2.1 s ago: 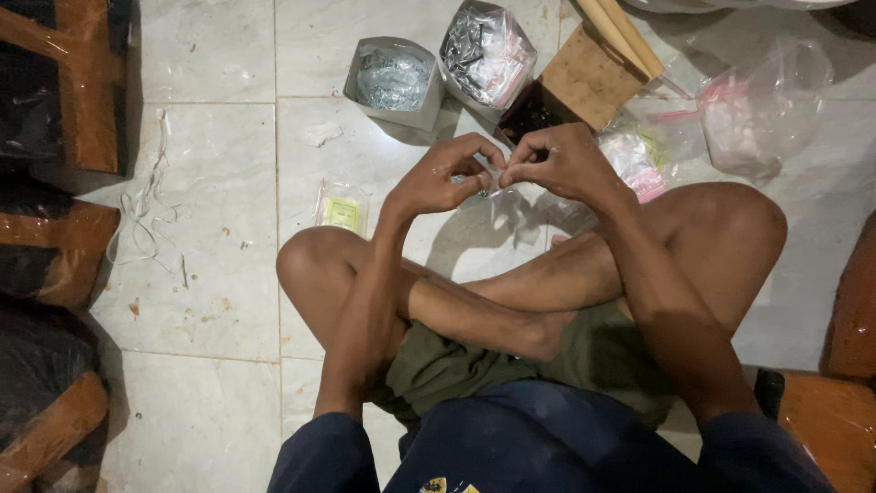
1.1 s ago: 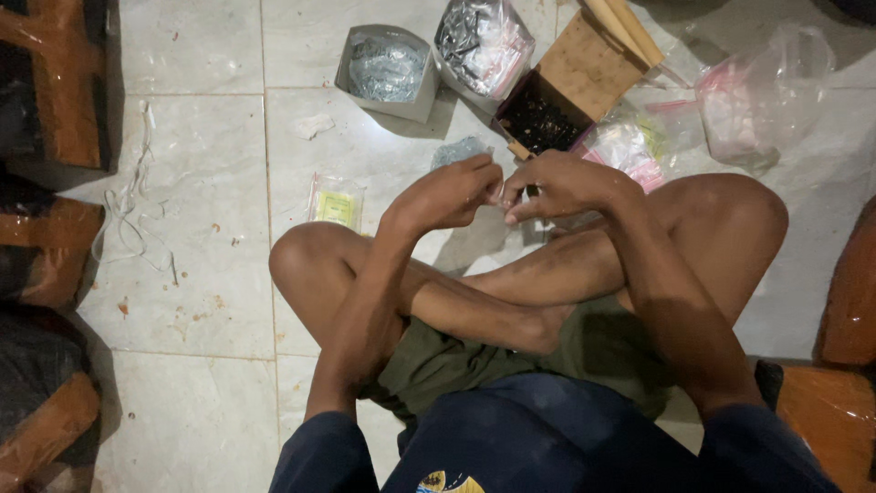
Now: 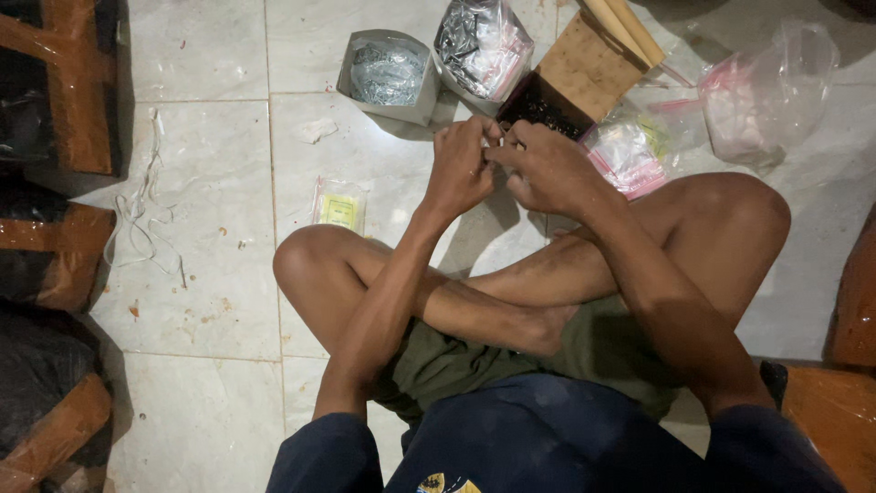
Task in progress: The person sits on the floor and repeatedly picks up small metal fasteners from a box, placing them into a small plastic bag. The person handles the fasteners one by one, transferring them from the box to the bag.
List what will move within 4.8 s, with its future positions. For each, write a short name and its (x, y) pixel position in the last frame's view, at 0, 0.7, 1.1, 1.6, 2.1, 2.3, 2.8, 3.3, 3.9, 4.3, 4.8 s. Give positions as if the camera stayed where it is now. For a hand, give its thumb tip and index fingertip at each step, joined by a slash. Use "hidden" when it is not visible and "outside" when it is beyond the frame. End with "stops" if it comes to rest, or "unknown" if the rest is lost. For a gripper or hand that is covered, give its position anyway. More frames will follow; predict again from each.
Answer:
small clear zip bag: (494, 145) (470, 148) (466, 150) (475, 150) (451, 137) (450, 140) (452, 139) (450, 138) (481, 160) (467, 142) (441, 130)
left hand: (489, 163)/(497, 134) (493, 146)/(486, 136) (496, 150)/(484, 137) (498, 149)/(495, 137) (478, 127)/(468, 125) (478, 130)/(468, 128) (477, 133)/(469, 128) (481, 136)/(468, 123) (499, 162)/(496, 138) (496, 143)/(489, 131) (467, 124)/(459, 112)
right hand: (511, 176)/(491, 161) (535, 144)/(540, 136) (529, 134)/(537, 123) (481, 140)/(481, 134) (495, 193)/(503, 182) (498, 183)/(499, 182) (496, 189)/(494, 185) (479, 187)/(490, 182) (490, 159)/(482, 148) (520, 128)/(502, 128) (497, 184)/(498, 186)

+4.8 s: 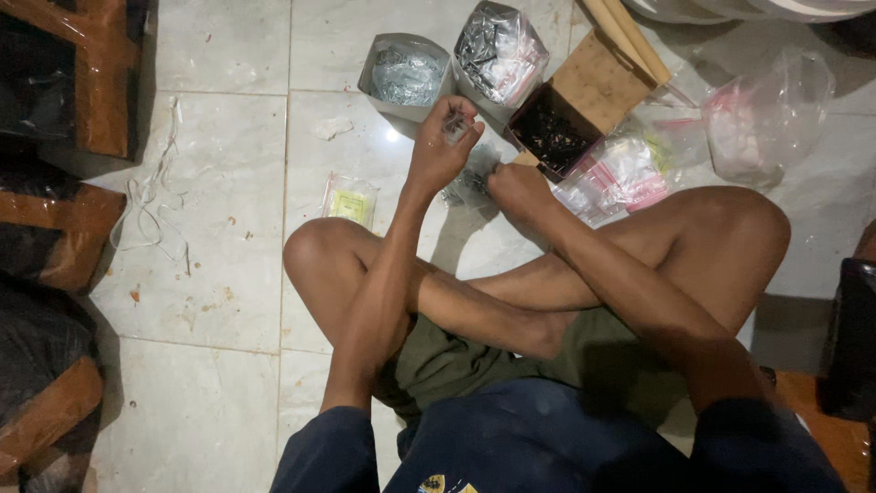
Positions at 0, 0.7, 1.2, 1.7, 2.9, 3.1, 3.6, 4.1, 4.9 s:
small clear zip bag: (454, 127) (487, 148) (500, 133) (494, 113) hidden hidden hidden hidden hidden
small clear zip bag: hidden hidden hidden hidden hidden hidden (539, 153) (483, 168) (506, 165)
clear plastic packet of pink-edged zip bags: (621, 171) (621, 171) (621, 171) (621, 171) (621, 171) (637, 166) (611, 157) (608, 176) (633, 163)
left hand: (480, 122)/(473, 111) (503, 143)/(498, 127) (503, 133)/(499, 122) (505, 93)/(496, 103) (444, 99)/(452, 89) (489, 125)/(494, 119) (528, 143)/(532, 139) (487, 146)/(479, 129) (513, 166)/(507, 127)
right hand: (503, 188)/(504, 190) (489, 133)/(491, 129) (507, 128)/(500, 113) (548, 106)/(562, 46) (673, 137)/(672, 137) (664, 139)/(659, 142) (591, 140)/(593, 148) (617, 139)/(645, 138) (513, 158)/(516, 139)

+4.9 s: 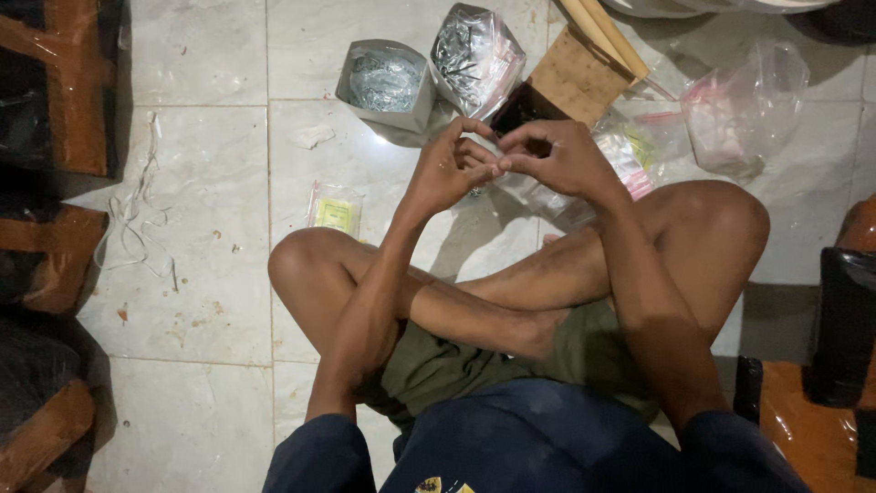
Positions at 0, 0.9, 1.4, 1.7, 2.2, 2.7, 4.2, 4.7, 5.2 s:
small clear zip bag: (491, 173) (484, 183) (490, 213) (482, 205) (484, 172) (475, 160) stops
left hand: (498, 173)/(490, 135) (490, 169)/(495, 163) (493, 193)/(480, 187) (485, 189)/(491, 183) (497, 205)/(483, 119) (483, 167)/(480, 144) (510, 167)/(484, 149) (511, 176)/(482, 146) (509, 182)/(483, 148)
right hand: (497, 166)/(499, 146) (489, 173)/(501, 160) (493, 198)/(492, 183) (494, 197)/(495, 180) (495, 180)/(500, 171) (492, 167)/(483, 156) (548, 129)/(556, 129) (544, 137)/(544, 126) (553, 134)/(548, 136)

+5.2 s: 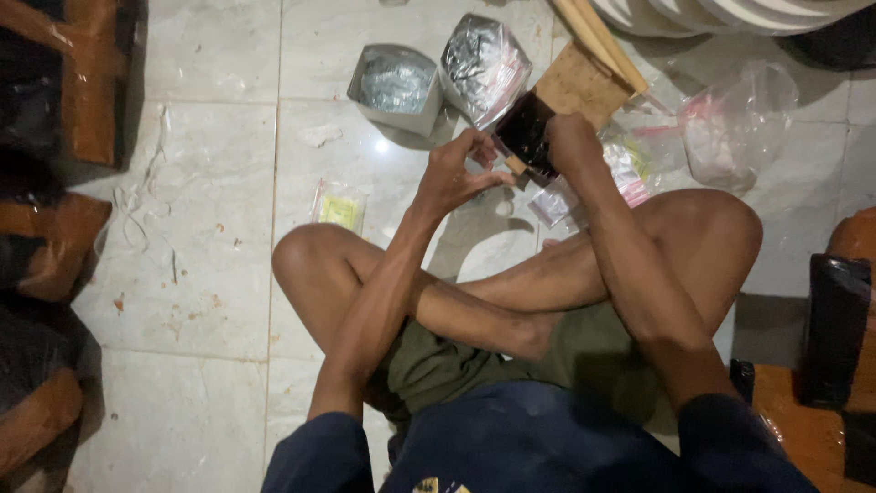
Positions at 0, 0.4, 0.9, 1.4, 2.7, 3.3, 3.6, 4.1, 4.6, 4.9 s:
small clear zip bag: (480, 162) (481, 160) (483, 156) (481, 156) (454, 145) (460, 147) (474, 152) (443, 141) (434, 145) (424, 147)
left hand: (514, 181)/(490, 148) (514, 189)/(490, 143) (516, 185)/(489, 138) (512, 174)/(489, 130) (497, 152)/(459, 113) (503, 166)/(469, 119) (510, 175)/(480, 126) (484, 145)/(445, 115) (409, 130)/(423, 102) (382, 132)/(420, 96)
right hand: (555, 141)/(551, 142) (554, 148)/(549, 147) (538, 125)/(537, 107) (489, 154)/(478, 135) (464, 200)/(469, 201) (509, 126)/(511, 126) (495, 142)/(482, 130) (523, 193)/(518, 189) (500, 188)/(500, 191) (505, 190)/(493, 181)

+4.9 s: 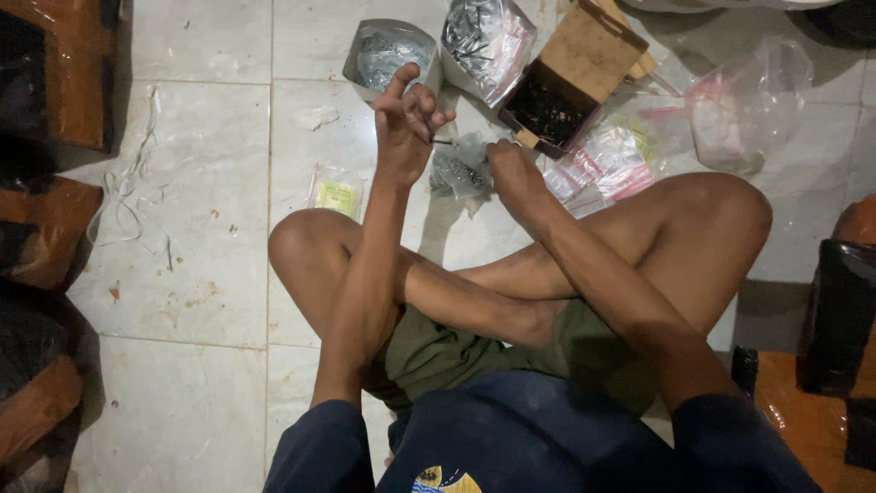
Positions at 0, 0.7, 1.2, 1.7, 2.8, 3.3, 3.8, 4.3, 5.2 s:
small clear zip bag: (423, 125) (420, 122) (436, 132) (446, 133) (469, 150) (517, 123) (500, 154) (494, 144) (477, 63)
clear plastic packet of pink-edged zip bags: (608, 163) (608, 163) (608, 163) (608, 163) (608, 163) (608, 163) (608, 163) (608, 163) (625, 143)
left hand: (379, 107)/(419, 70) (417, 90)/(420, 69) (438, 97)/(445, 83) (436, 113)/(459, 93) (466, 128)/(499, 115) (495, 150)/(511, 125) (501, 136)/(495, 133) (497, 138)/(489, 116) (489, 77)/(507, 43)
right hand: (506, 172)/(494, 163) (520, 162)/(504, 132) (506, 163)/(497, 162) (503, 165)/(494, 165) (473, 151)/(472, 145) (524, 91)/(520, 86) (500, 150)/(493, 119) (503, 144)/(510, 138) (571, 97)/(565, 78)

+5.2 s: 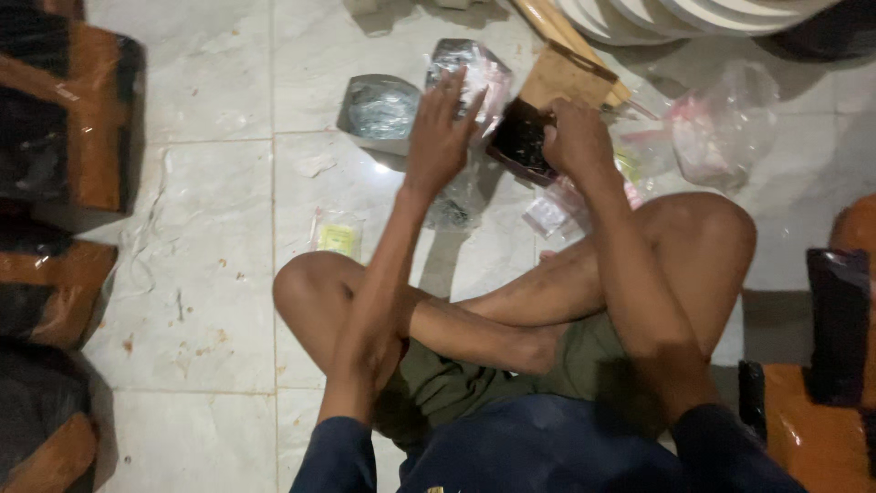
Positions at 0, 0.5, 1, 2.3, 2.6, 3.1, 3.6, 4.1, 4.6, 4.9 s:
small clear zip bag: hidden hidden hidden (478, 194) (474, 196) (480, 182) (475, 213) (476, 213) (474, 215) (467, 211)
left hand: (471, 118)/(484, 87) (497, 70)/(472, 22) (459, 99)/(451, 63) (476, 184)/(477, 178) (474, 190)/(472, 178) (463, 182)/(489, 166) (468, 198)/(477, 195) (467, 200)/(470, 203) (490, 218)/(485, 211) (480, 215)/(467, 209)
right hand: (551, 130)/(544, 113) (553, 205)/(586, 178) (591, 169)/(613, 159) (479, 179)/(486, 155) (480, 183)/(477, 176) (477, 194)/(485, 190) (472, 205)/(484, 201) (479, 201)/(470, 181) (482, 207)/(487, 208) (477, 201)/(474, 200)

